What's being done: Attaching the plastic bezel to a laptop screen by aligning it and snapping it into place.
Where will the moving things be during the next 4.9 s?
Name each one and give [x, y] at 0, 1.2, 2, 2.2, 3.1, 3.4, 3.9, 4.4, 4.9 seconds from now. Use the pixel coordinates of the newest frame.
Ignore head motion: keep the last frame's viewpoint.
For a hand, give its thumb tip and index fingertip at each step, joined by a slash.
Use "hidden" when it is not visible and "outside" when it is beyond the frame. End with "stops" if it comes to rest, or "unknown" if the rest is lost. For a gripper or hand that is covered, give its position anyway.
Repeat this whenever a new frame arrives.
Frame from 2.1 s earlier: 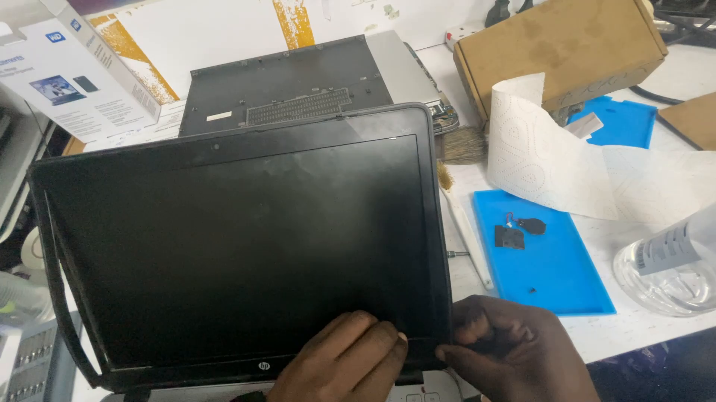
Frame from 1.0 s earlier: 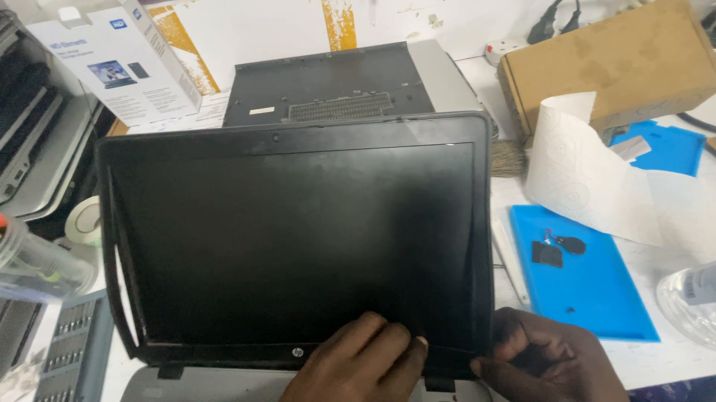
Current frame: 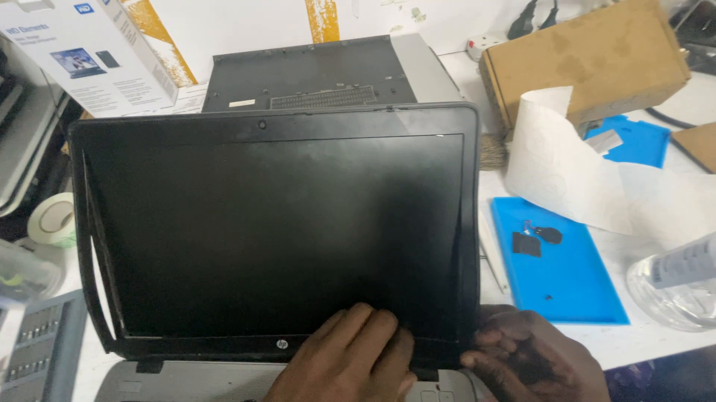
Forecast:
black plastic laptop screen bezel: [280, 237] [269, 241] [267, 233] [278, 232] [311, 228] [307, 226] [306, 225] [293, 227] [298, 227]
left hand: [418, 366]/[405, 346] [411, 337]/[400, 332] [436, 378]/[410, 350] [419, 362]/[406, 345] [432, 341]/[426, 351] [428, 333]/[428, 345] [423, 342]/[432, 341] [413, 354]/[412, 342] [429, 338]/[423, 346]
right hand: [461, 350]/[480, 340] [471, 333]/[443, 316] [467, 363]/[473, 348] [464, 349]/[490, 356] [457, 352]/[496, 361] [465, 350]/[488, 358] [474, 356]/[487, 336] [459, 353]/[491, 351] [446, 346]/[474, 344]

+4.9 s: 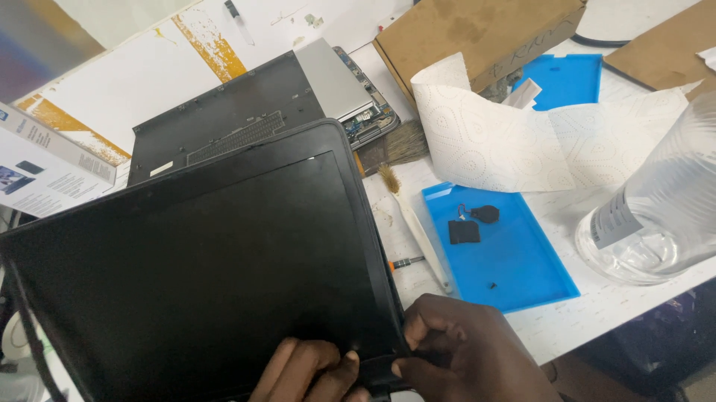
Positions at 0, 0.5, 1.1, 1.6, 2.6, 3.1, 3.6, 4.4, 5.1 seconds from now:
left hand: [363, 364]/[362, 372] [348, 357]/[341, 366] outside/[353, 367] [378, 380]/[361, 360] [366, 396]/[362, 361] [357, 388]/[355, 382] [381, 389]/[374, 396] [377, 396]/[366, 400] [384, 391]/[355, 355]
right hand: [395, 362]/[418, 355] [397, 352]/[406, 349] [398, 345]/[409, 346] [402, 358]/[412, 364] [410, 357]/[421, 363] [414, 353]/[435, 355] [400, 347]/[415, 363] [398, 359]/[411, 360] [400, 349]/[413, 347]

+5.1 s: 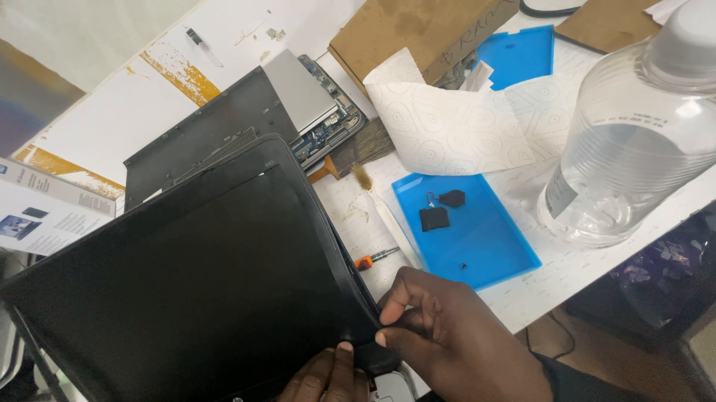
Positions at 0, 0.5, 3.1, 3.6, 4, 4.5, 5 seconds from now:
black plastic laptop screen bezel: [196, 293] [190, 301] [166, 316] [176, 307] [182, 301] [194, 297] [190, 300]
left hand: [379, 374]/[348, 345] [373, 385]/[363, 372] outside outside outside outside outside

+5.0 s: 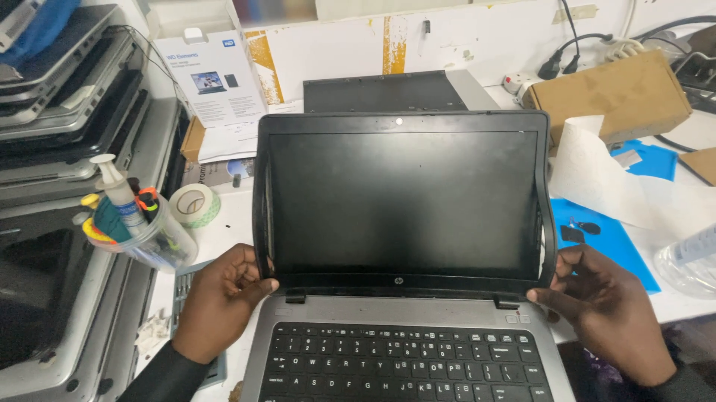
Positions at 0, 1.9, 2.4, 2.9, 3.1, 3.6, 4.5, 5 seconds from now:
black plastic laptop screen bezel: [403, 205] [351, 182] [322, 185] [376, 184] [364, 185] [338, 181] [336, 183] [362, 183]
left hand: [276, 279]/[262, 279] [276, 292]/[276, 271] [277, 271]/[280, 270] [281, 297]/[280, 267] [276, 291]/[273, 263] [267, 288]/[263, 255] [262, 282]/[256, 256] [267, 279]/[262, 256]

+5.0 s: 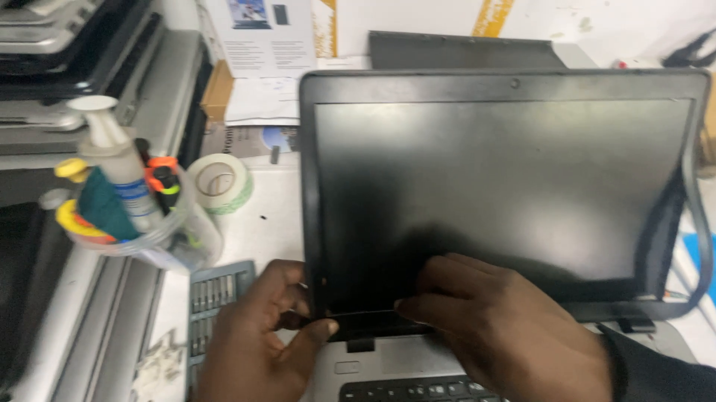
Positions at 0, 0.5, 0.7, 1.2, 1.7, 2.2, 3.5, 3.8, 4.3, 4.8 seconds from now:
black plastic laptop screen bezel: [501, 201] [485, 201] [484, 200] [480, 200] [479, 199] [480, 202] [468, 214] [463, 224] [477, 213] [479, 218]
left hand: [330, 319]/[323, 283] [318, 323]/[308, 279] [321, 328]/[310, 279] [318, 321]/[309, 287] [321, 324]/[312, 280] [319, 329]/[312, 283] [303, 341]/[298, 309] [305, 346]/[299, 303] [311, 342]/[312, 286] [308, 344]/[316, 301]
right hand: [412, 325]/[393, 317] [450, 323]/[406, 307] [439, 336]/[409, 313] [424, 318]/[402, 311] [421, 319]/[402, 316] [416, 323]/[402, 316] [362, 346]/[358, 323] [340, 338]/[340, 338] [344, 335]/[343, 337] [345, 337]/[336, 333]

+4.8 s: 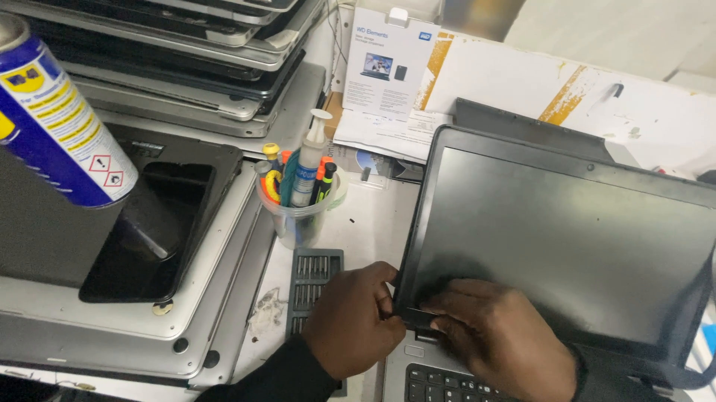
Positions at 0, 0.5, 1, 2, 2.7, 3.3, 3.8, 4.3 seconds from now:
black plastic laptop screen bezel: [557, 252] [567, 252] [570, 254] [573, 255] [572, 254] [569, 252] [558, 243] [565, 251]
left hand: [396, 321]/[401, 292] [394, 321]/[407, 295] [400, 321]/[408, 296] [401, 321]/[411, 293] [406, 308]/[400, 300] [406, 306]/[396, 309] [403, 307]/[391, 306] [416, 311]/[389, 318]
right hand: [434, 319]/[423, 316] [452, 332]/[421, 318] [456, 313]/[438, 312] [463, 325]/[432, 323] [452, 315]/[442, 324] [449, 315]/[442, 324] [450, 316]/[439, 322] [446, 331]/[435, 332]

